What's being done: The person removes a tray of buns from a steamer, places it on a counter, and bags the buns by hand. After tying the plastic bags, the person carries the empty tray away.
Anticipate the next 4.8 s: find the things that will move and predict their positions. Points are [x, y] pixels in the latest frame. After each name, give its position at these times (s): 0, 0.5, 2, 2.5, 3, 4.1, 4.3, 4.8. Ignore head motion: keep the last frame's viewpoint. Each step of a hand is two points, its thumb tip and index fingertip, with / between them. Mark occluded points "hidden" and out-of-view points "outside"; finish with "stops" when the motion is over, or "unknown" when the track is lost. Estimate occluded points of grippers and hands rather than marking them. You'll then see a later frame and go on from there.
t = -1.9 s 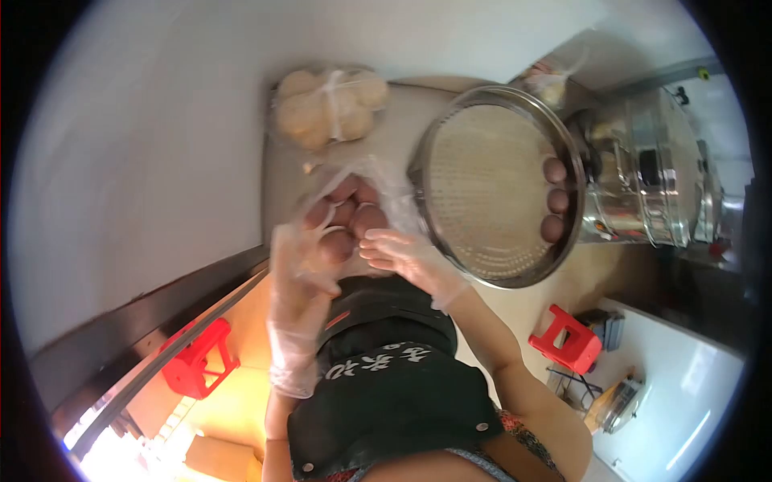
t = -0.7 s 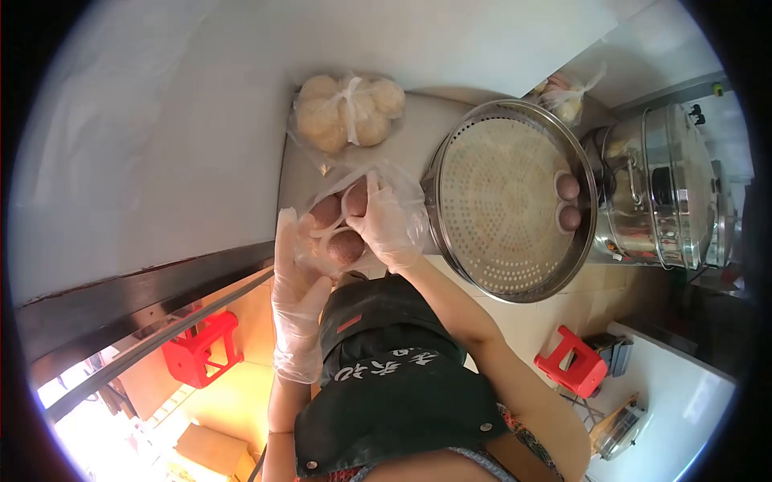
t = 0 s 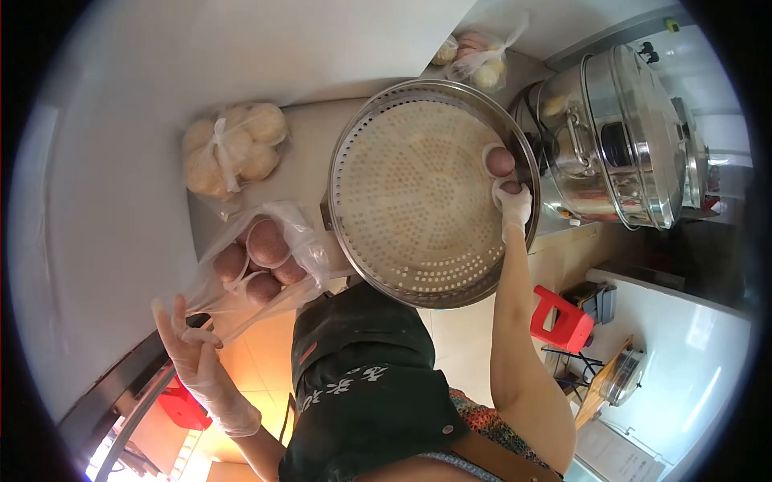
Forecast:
clear plastic bag of purple buns: [261, 259] [232, 292] [243, 279] [225, 301] [214, 332] [223, 294] [223, 294] [229, 284]
purple steamed bun: [511, 190] [269, 291] hidden hidden hidden hidden hidden hidden
left hand: [212, 346]/[160, 302] [224, 359]/[169, 311] [226, 362]/[173, 313] [224, 346]/[180, 299] [169, 333]/[144, 290] [212, 247]/[223, 225] [211, 275]/[220, 248] [215, 257]/[211, 250]
right hand: [496, 188]/[518, 185] [307, 297]/[298, 241] [240, 315]/[216, 285] [267, 255]/[260, 221] [213, 322]/[192, 287] [204, 265]/[209, 273] [202, 234]/[210, 248] [221, 269]/[211, 263]

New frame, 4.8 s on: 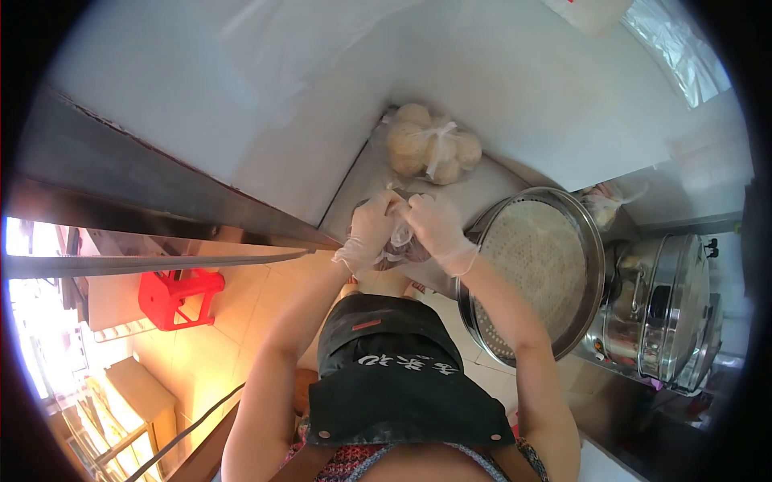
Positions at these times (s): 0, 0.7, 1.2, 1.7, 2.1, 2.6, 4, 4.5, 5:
clear plastic bag of purple buns: [396, 235] [393, 236] [394, 237] [397, 228] [398, 234] [398, 230] [405, 225] [411, 222] [402, 209]
left hand: [399, 207]/[396, 200] [392, 191]/[392, 182] [388, 193]/[397, 187] [344, 183]/[352, 182] [402, 217]/[406, 215] [403, 230]/[405, 219] [391, 221]/[392, 207] [390, 217]/[402, 204] [388, 212]/[411, 188]
right hand: [407, 219]/[402, 209] [409, 226]/[394, 209] [412, 230]/[397, 214] [446, 228]/[440, 232] [431, 200]/[420, 198] [417, 203]/[416, 198] [403, 244]/[403, 239] [440, 256]/[443, 244] [512, 361]/[509, 355]

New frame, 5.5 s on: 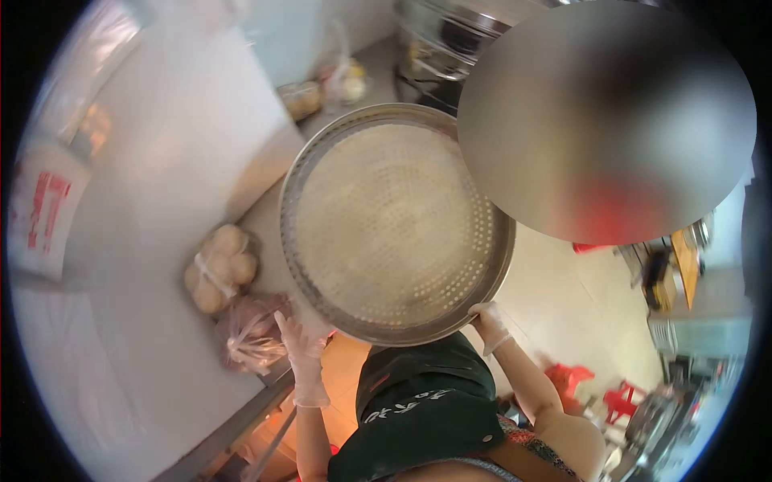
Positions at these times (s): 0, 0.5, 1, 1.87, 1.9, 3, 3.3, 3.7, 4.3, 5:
round perforated metal steamer tray: [397, 224] [540, 274] [620, 263] [647, 211] [647, 210] [660, 216] [703, 178] hidden hidden hidden
left hand: [316, 336]/[281, 314] [455, 322]/[450, 285] [570, 253]/[549, 232] [571, 232]/[563, 232] [575, 235]/[567, 236] [601, 252]/[589, 252] [592, 254]/[579, 255] [577, 250]/[563, 253] [555, 262]/[553, 262] [522, 288]/[515, 295]
right hand: [468, 311]/[465, 311] [542, 358]/[539, 356] [601, 318]/[597, 314] [626, 231]/[624, 229] [627, 231]/[625, 230] [652, 243]/[649, 245] [684, 178]/[674, 165] [737, 220]/[740, 236] [613, 130]/[596, 134] [559, 145]/[556, 149]

